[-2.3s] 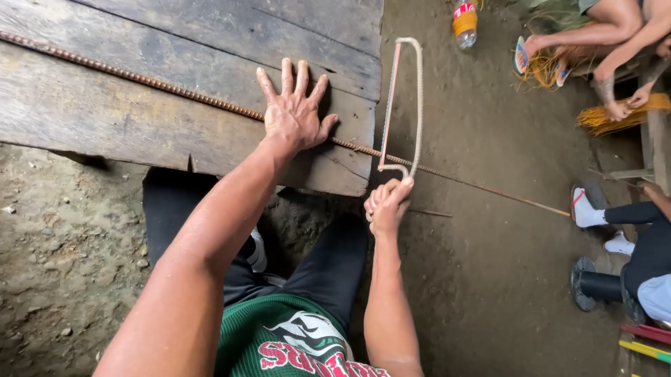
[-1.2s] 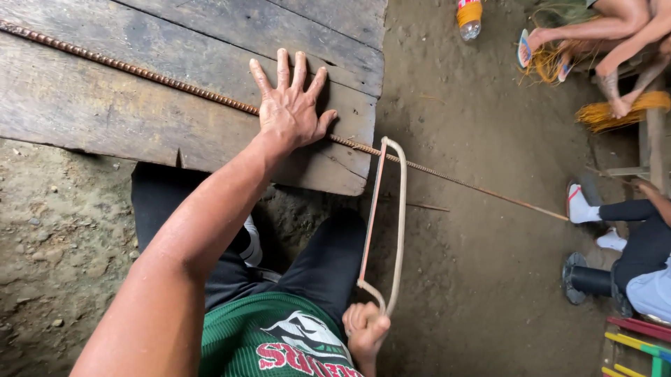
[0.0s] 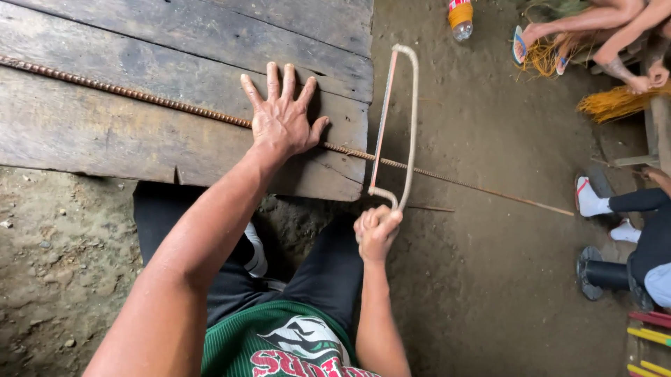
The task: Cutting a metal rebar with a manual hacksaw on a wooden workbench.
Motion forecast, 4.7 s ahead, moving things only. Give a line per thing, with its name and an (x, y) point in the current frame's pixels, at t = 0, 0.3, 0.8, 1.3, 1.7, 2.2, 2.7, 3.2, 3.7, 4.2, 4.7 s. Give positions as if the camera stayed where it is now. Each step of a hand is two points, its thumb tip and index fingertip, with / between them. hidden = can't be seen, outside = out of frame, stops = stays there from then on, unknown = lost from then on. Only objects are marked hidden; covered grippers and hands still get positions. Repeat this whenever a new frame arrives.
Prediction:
hacksaw with bent rebar frame: (395, 134) (385, 240) (395, 230) (394, 163) (393, 187) (393, 224) (400, 233) (393, 131) (389, 188) (403, 133) (409, 141)
left hand: (329, 118)/(312, 77) (328, 118)/(312, 77) (335, 132)/(313, 82) (329, 130)/(311, 88) (329, 127)/(313, 84) (326, 124)/(311, 83) (325, 124)/(313, 85) (320, 123)/(310, 84) (321, 126)/(312, 89) (327, 131)/(313, 92) (323, 126)/(308, 92)
right hand: (398, 214)/(375, 229) (388, 324)/(368, 343) (412, 311)/(395, 333) (397, 223)/(378, 228) (407, 259)/(391, 274) (405, 311)/(387, 332) (420, 316)/(398, 340) (406, 189)/(384, 213) (390, 260)/(381, 274) (402, 183)/(383, 188) (414, 179)/(388, 193)

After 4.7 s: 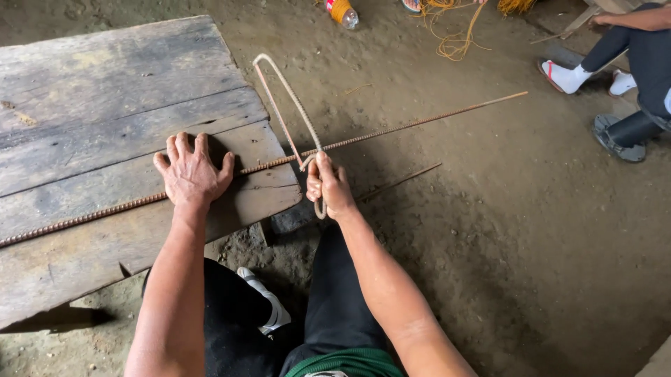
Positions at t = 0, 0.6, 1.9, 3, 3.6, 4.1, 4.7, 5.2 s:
hacksaw with bent rebar frame: (294, 124) (291, 119) (291, 129) (317, 165) (326, 201) (324, 189) (294, 128) (295, 143)
left hand: (230, 158)/(203, 140) (253, 159)/(213, 136) (281, 159)/(276, 160) stops
right hand: (321, 151)/(310, 176) (319, 159)/(308, 188) (314, 183)/(306, 206) (358, 222)/(344, 228) (358, 258)/(353, 283) (360, 253)/(352, 270) (332, 184)/(328, 202) (336, 195)/(328, 223)

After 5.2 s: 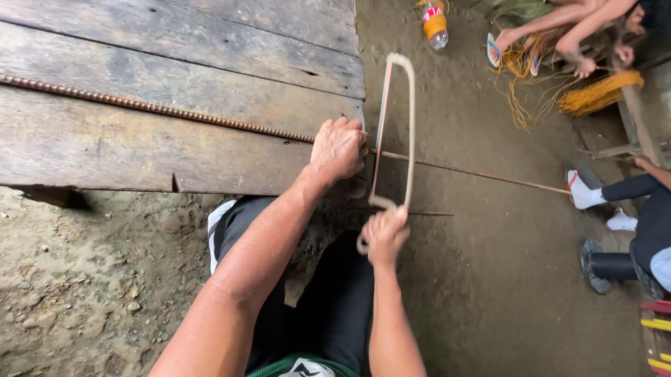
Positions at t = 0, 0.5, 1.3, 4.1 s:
hacksaw with bent rebar frame: (393, 143) (385, 219) (387, 188) (393, 182)
right hand: (407, 213)/(384, 233) (391, 294)/(379, 312) (396, 253)/(373, 274) (406, 225)/(388, 250)

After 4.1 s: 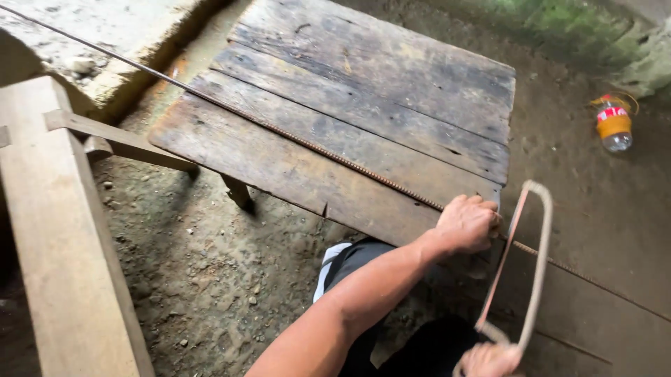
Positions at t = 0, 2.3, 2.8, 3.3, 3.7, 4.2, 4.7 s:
hacksaw with bent rebar frame: (517, 272) (527, 232) (496, 324) (506, 329) (527, 219) (518, 263) (501, 312)
left hand: (492, 234)/(491, 231) (488, 238)/(485, 232) (482, 234)/(490, 233) (481, 232)/(486, 231) (487, 236)/(482, 232) (488, 237)/(484, 232) (478, 233)/(483, 231)
right hand: (524, 326)/(493, 346) (518, 299)/(497, 314) outside outside (538, 273)/(506, 293) (526, 345)/(499, 348) outside

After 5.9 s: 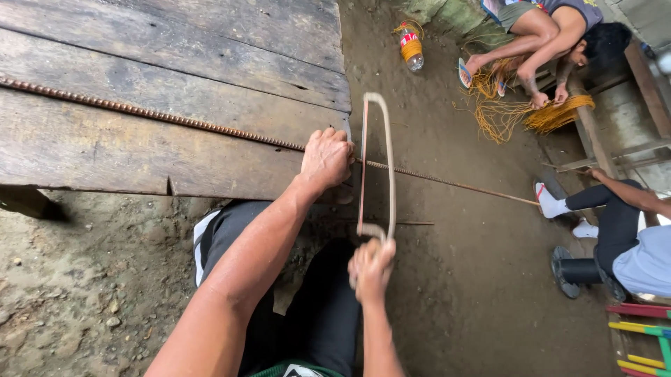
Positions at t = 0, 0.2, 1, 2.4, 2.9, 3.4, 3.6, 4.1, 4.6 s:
hacksaw with bent rebar frame: (377, 179) (376, 239) (375, 139) (378, 154) (376, 241) (378, 150) (371, 224) (375, 127) (373, 181)
right hand: (392, 244)/(368, 265) (389, 313)/(368, 337) (394, 184)/(374, 210) (395, 214)/(376, 232) (389, 311)/(373, 333) (388, 213)/(365, 237) (377, 292)/(358, 312) (368, 205)/(363, 207) (371, 249)/(355, 236)

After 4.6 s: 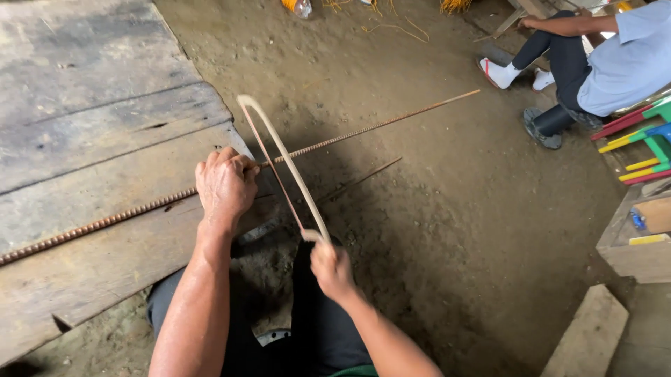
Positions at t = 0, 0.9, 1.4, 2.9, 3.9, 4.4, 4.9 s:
hacksaw with bent rebar frame: (288, 178) (309, 224) (267, 139) (263, 130) (313, 231) (265, 132) (281, 156)
left hand: (252, 170)/(250, 169) (253, 169)/(253, 169) (255, 169)/(251, 170) (391, 323)/(395, 308) (236, 166)/(218, 147) (234, 165)/(218, 149) (232, 165)/(214, 145)
right hand: (321, 246)/(303, 239) (347, 307)/(347, 305) (302, 213)/(301, 212) (295, 205)/(295, 207) (348, 295)/(349, 297) (304, 183)/(299, 217) (326, 219)/(319, 235)

